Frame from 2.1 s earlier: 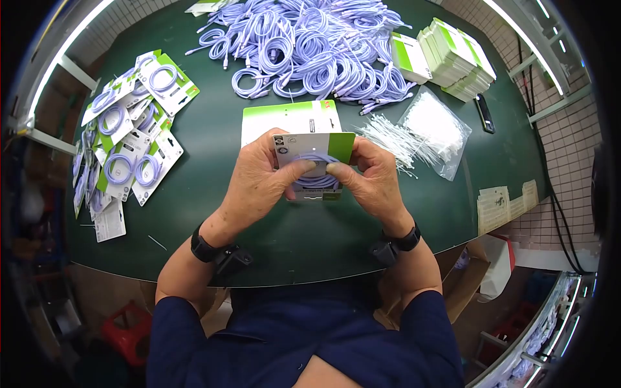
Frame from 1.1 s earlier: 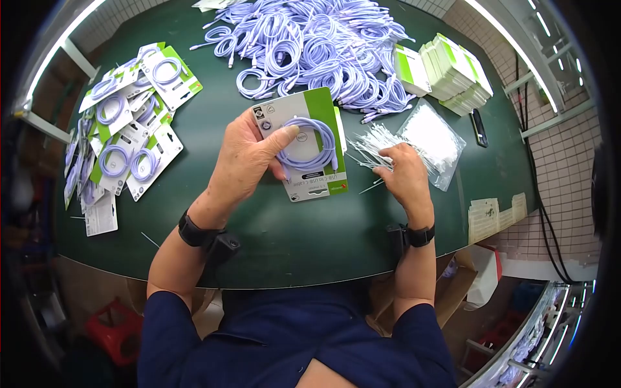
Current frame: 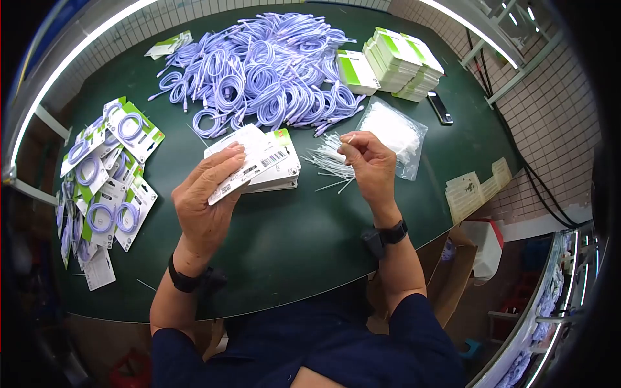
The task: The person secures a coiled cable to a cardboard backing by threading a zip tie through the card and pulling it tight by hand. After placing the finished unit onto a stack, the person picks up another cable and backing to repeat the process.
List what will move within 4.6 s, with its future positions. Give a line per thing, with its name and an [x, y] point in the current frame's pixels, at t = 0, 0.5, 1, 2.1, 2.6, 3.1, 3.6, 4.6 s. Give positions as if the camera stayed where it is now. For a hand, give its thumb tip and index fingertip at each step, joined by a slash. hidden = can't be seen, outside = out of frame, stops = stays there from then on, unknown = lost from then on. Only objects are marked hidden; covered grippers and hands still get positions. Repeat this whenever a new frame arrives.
green and white backing card: [246, 161] [239, 158] [242, 160] [258, 203] [282, 210] [266, 201] [273, 198] [266, 186]
coiled purple cable: hidden hidden hidden hidden [283, 223] [270, 203] [275, 201] [274, 188]
white zip tie: [341, 144] [309, 171] [300, 205] [299, 210] [293, 166] [268, 181] [278, 185] [273, 204]
left hand: [249, 180]/[242, 156] [251, 178]/[235, 175] [253, 187]/[243, 182] [275, 224]/[271, 219] [270, 202]/[273, 201] [244, 173]/[254, 168] [267, 190]/[269, 168] [254, 185]/[255, 158]
right hand: [342, 146]/[342, 139] [308, 167]/[305, 167] [286, 206]/[291, 198] [293, 220]/[289, 211] [307, 184]/[304, 171] [274, 195]/[265, 197] [280, 194]/[284, 193] [267, 231]/[281, 220]

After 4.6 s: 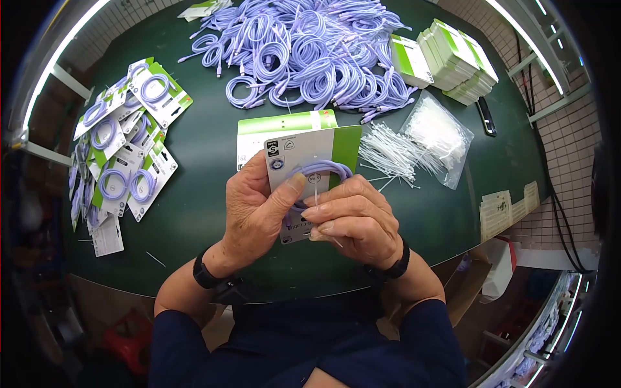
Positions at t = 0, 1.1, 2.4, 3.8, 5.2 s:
green and white backing card: [310, 180] [317, 188] [322, 198] stops
coiled purple cable: [320, 184] [322, 192] [325, 202] stops
white zip tie: [317, 204] [337, 217] [335, 202] hidden [338, 196]
left hand: [297, 177]/[301, 144] [305, 182]/[305, 149] [315, 188]/[319, 162] [316, 190]/[321, 168] [321, 193]/[325, 171]
right hand: [304, 233]/[326, 227] [319, 223]/[334, 217] [338, 195]/[341, 193] unknown

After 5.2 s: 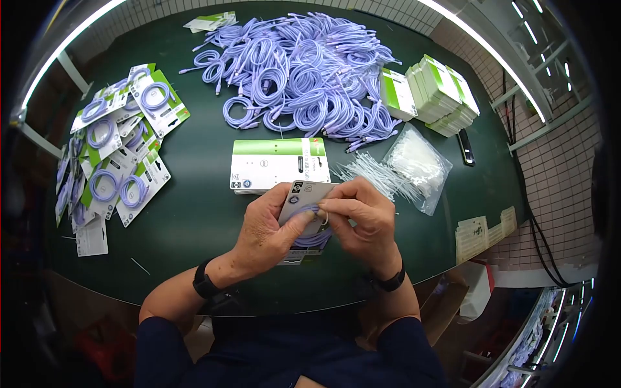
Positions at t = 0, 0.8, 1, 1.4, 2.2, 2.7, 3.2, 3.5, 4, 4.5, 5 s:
green and white backing card: [310, 219] [328, 233] [327, 233] [324, 234] [290, 212] [303, 215] [307, 209] [300, 158] [312, 178] [308, 176] [325, 186]
coiled purple cable: [310, 225] [329, 240] [327, 240] [325, 241] [293, 211] [304, 216] [304, 210] [284, 168] [309, 198] [305, 193] [320, 205]
white zip tie: [326, 217] [333, 235] [331, 234] [326, 226] hidden hidden hidden hidden hidden hidden hidden
left hand: [311, 214]/[315, 194] [320, 234]/[324, 212] [318, 233]/[322, 212] [316, 232]/[321, 206] [293, 186]/[278, 153] [299, 193]/[289, 149] [296, 193]/[294, 182] [261, 166]/[250, 143] [295, 190]/[304, 157] [298, 178]/[313, 162] [315, 196]/[331, 176]
right hand: [325, 210]/[323, 201] [342, 207]/[334, 208] [340, 211]/[335, 213] [336, 187]/[346, 190] [324, 201]/[304, 187] [317, 209]/[304, 192] [338, 205]/[325, 178] [320, 195]/[311, 172] [330, 196]/[312, 181] [319, 201]/[311, 182] [350, 185]/[322, 171]

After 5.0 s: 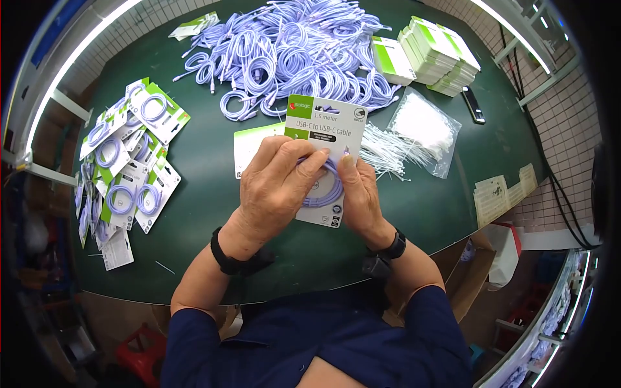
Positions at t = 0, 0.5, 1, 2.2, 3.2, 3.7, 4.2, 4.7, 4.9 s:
green and white backing card: [321, 161] [321, 170] [323, 175] [336, 163] [330, 165] [329, 161] [339, 156] [339, 153] [330, 151]
coiled purple cable: [318, 180] [322, 189] [323, 195] [330, 183] [326, 184] [323, 186] [333, 177] [332, 176] [322, 173]
left hand: [312, 171]/[321, 149] [320, 172]/[326, 159] [327, 188]/[328, 175] [317, 171]/[316, 160] [323, 172]/[325, 152] [322, 169]/[326, 157] [323, 167]/[321, 140] [314, 165]/[317, 149] [307, 158]/[307, 141]
right hand: [345, 155]/[317, 147] [341, 155]/[317, 153] [344, 156]/[320, 150] [361, 148]/[336, 140] [343, 156]/[329, 143] [327, 166]/[325, 151] [344, 153]/[339, 139] [343, 156]/[335, 140] [346, 157]/[331, 142]

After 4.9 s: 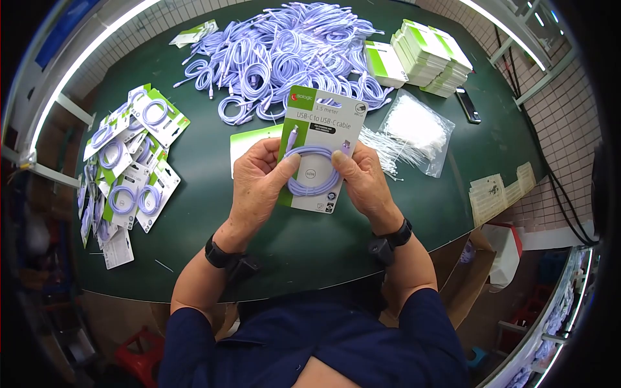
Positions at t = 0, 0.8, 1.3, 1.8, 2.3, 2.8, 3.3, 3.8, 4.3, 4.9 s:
green and white backing card: [319, 150] [317, 148] [311, 155] [307, 157] [299, 170] [158, 132] [97, 164] stops
coiled purple cable: [311, 171] [314, 165] [308, 176] [303, 177] [297, 187] [161, 142] [95, 166] stops
stack of backing cards: [260, 142] [260, 142] [260, 142] [260, 142] [260, 142] [260, 142] [260, 142] [273, 151] [269, 140] [275, 136]
left hand: [296, 156]/[297, 141] [291, 152]/[295, 139] [299, 190]/[300, 176] [288, 181]/[298, 178] [284, 197]/[292, 191] [146, 159]/[154, 151] [155, 164]/[159, 154] [260, 189]/[245, 140] [260, 173]/[252, 133] [233, 139]/[225, 110]
right hand: [332, 154]/[319, 141] [334, 148]/[318, 140] [328, 150]/[312, 147] [327, 152]/[308, 150] [314, 161]/[300, 161] [316, 160]/[305, 166] [305, 172]/[299, 177] [320, 186]/[311, 138] [318, 169]/[309, 136] [327, 167]/[324, 132]

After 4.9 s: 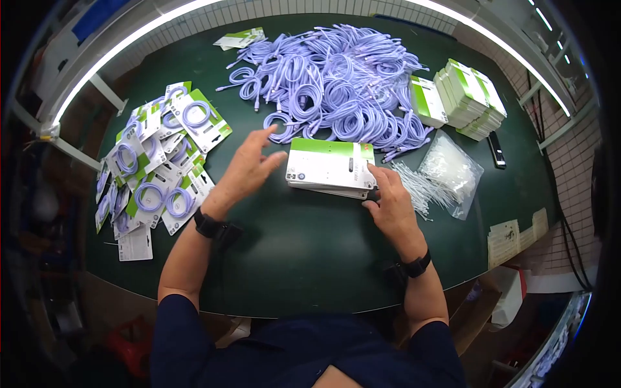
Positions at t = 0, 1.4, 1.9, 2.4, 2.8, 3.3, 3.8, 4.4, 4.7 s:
coiled purple cable: [279, 127] [343, 180] [354, 194] [356, 182] [358, 182] [329, 208] [322, 222] [321, 237] [319, 233]
left hand: [282, 160]/[276, 129] [356, 218]/[366, 212] [362, 231]/[372, 225] [373, 232]/[384, 208] [357, 202]/[357, 175] [322, 187]/[336, 178] [325, 224]/[328, 206] [319, 233]/[323, 224] [321, 229]/[326, 210]
right hand: [369, 202]/[372, 168] [376, 213]/[351, 194] [368, 233]/[357, 206] [382, 204]/[362, 186] [399, 192]/[378, 173] [361, 198]/[340, 207] [337, 224]/[332, 236] [329, 241]/[335, 251] [330, 244]/[332, 250]

